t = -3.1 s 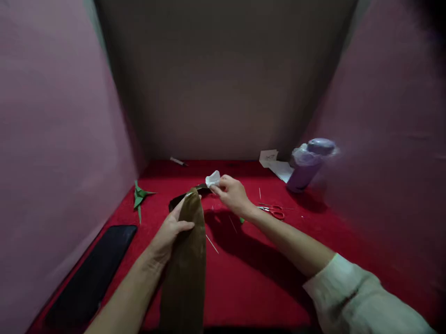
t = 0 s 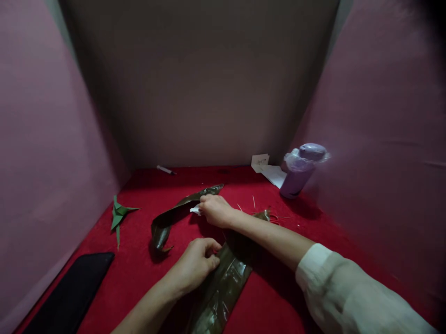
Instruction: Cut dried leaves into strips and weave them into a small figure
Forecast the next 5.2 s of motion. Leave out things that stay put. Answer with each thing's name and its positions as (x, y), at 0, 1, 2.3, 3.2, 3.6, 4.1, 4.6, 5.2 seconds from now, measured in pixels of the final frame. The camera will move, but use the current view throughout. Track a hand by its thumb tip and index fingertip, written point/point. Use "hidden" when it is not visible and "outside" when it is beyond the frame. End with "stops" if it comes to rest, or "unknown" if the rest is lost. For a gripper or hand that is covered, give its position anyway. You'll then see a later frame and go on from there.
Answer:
glossy dark green bamboo leaf: (178, 211) (178, 211) (179, 200) (179, 192) (175, 189) (165, 189) (159, 199) (155, 201)
crumpled white tissue: (196, 210) (219, 183) (244, 184) (240, 183) (240, 181) (240, 179) (233, 187) (233, 187)
left hand: (220, 261)/(225, 260) (201, 221)/(200, 225) (212, 176)/(209, 180) (194, 153)/(191, 155) (187, 149)/(185, 153) (179, 150)/(176, 150) (174, 151)/(169, 147) (212, 276)/(207, 276)
right hand: (203, 214)/(202, 218) (222, 187)/(222, 188) (242, 188)/(239, 189) (239, 185)/(240, 188) (239, 181)/(241, 186) (240, 185)/(240, 183) (241, 213)/(236, 210) (252, 248)/(256, 258)

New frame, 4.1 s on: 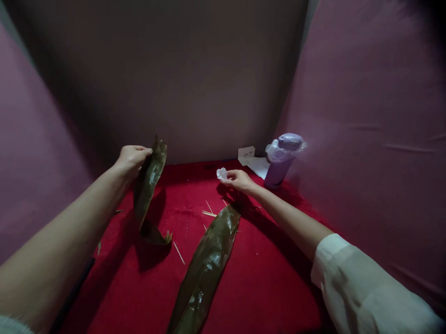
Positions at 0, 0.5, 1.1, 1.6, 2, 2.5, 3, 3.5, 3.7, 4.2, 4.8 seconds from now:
long olive-brown bamboo leaf: (206, 269) (206, 269) (206, 269) (207, 242) (217, 194) (226, 195) (230, 197) (222, 211) (225, 206) (234, 199) (223, 208)
glossy dark green bamboo leaf: (147, 190) (141, 200) (135, 203) stops
crumpled white tissue: (222, 174) (216, 183) stops
left hand: (156, 149)/(154, 150) (149, 151)/(145, 147) (189, 272)/(186, 272) (190, 262)/(187, 263) (202, 229)/(203, 221) (195, 218)/(208, 227) (206, 232)/(205, 244) (203, 226)/(207, 235) (205, 230)/(212, 236) (212, 241)/(210, 241) (214, 236)/(212, 217)
right hand: (222, 180)/(223, 178) (221, 208)/(216, 206) (228, 241)/(234, 250) (219, 245)/(218, 243) (216, 198)/(221, 206) (228, 196)/(234, 204) (231, 193)/(233, 200) (219, 209)/(221, 207) (230, 199)/(232, 199) (241, 185)/(242, 188) (226, 201)/(228, 201)

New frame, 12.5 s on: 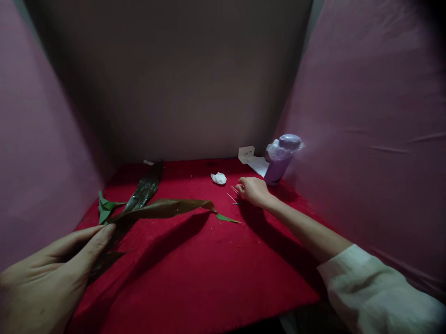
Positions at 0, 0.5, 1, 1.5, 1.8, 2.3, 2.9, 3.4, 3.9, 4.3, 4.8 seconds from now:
long olive-brown bamboo leaf: hidden (148, 227) (169, 245) (179, 233) (185, 232) (191, 231) (190, 235) (189, 236) (183, 239) (188, 241) (181, 247)
wooden toothpick: hidden hidden hidden hidden (205, 228) (193, 249) (193, 248) (196, 247) (192, 253) hidden hidden
right hand: (234, 186)/(236, 189) (202, 226)/(197, 218) (218, 204)/(217, 207) (217, 209)/(212, 199) (214, 230)/(210, 233) (199, 253)/(200, 255) (201, 256)/(200, 258) (203, 254)/(202, 257) (209, 244)/(201, 252) (205, 239)/(201, 246) (208, 235)/(203, 239)

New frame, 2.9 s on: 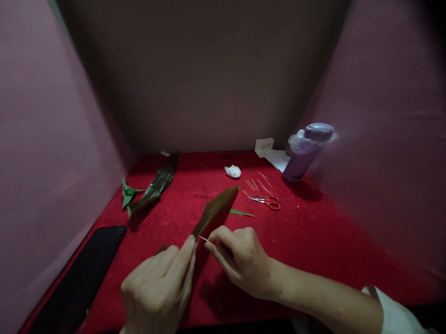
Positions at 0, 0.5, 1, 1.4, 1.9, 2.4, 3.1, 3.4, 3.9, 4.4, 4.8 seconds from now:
long olive-brown bamboo leaf: (201, 225) (200, 226) (194, 228) (199, 231) (192, 236) (190, 238) (192, 233) (192, 234) (193, 230) (191, 224) (194, 227)
left hand: (190, 254)/(194, 242) (191, 252)/(191, 245) (193, 257)/(192, 252) (185, 263)/(186, 253) (161, 272)/(168, 266) (159, 280)/(168, 279) (159, 270)/(157, 264) (157, 271)/(160, 262) (159, 272)/(167, 251) (145, 262)/(159, 252) (158, 258)/(161, 249)
right hand: (211, 247)/(210, 248) (214, 246)/(213, 248) (219, 236)/(211, 243) (216, 231)/(212, 237) (219, 227)/(214, 231) (219, 231)/(214, 235) (228, 220)/(225, 223) (230, 213)/(230, 217) (230, 208)/(231, 213) (226, 205)/(227, 210) (227, 204)/(233, 209)

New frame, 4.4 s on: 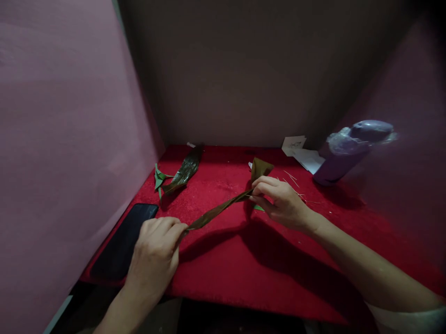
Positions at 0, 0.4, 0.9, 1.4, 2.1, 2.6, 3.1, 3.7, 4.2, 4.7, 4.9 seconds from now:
long olive-brown bamboo leaf: (220, 209) (222, 212) (224, 210) (222, 210) (225, 209) (227, 209) (226, 210) (226, 205) (227, 202) (228, 207) (229, 207)
left hand: (179, 235)/(190, 229) (191, 233)/(193, 226) (182, 232)/(197, 217) (193, 218)/(198, 220) (200, 225)/(202, 217) (195, 226)/(200, 225) (192, 229)/(201, 224) (200, 230)/(206, 223) (199, 232)/(206, 225) (204, 231)/(209, 226) (205, 232)/(210, 227)
right hand: (254, 196)/(256, 201) (255, 195)/(261, 201) (259, 196)/(263, 203) (258, 194)/(263, 200) (258, 195)/(262, 200) (258, 197)/(262, 204) (257, 198)/(257, 203) (253, 194)/(254, 199) (250, 200)/(252, 204) (228, 237)/(231, 245) (221, 238)/(224, 243)

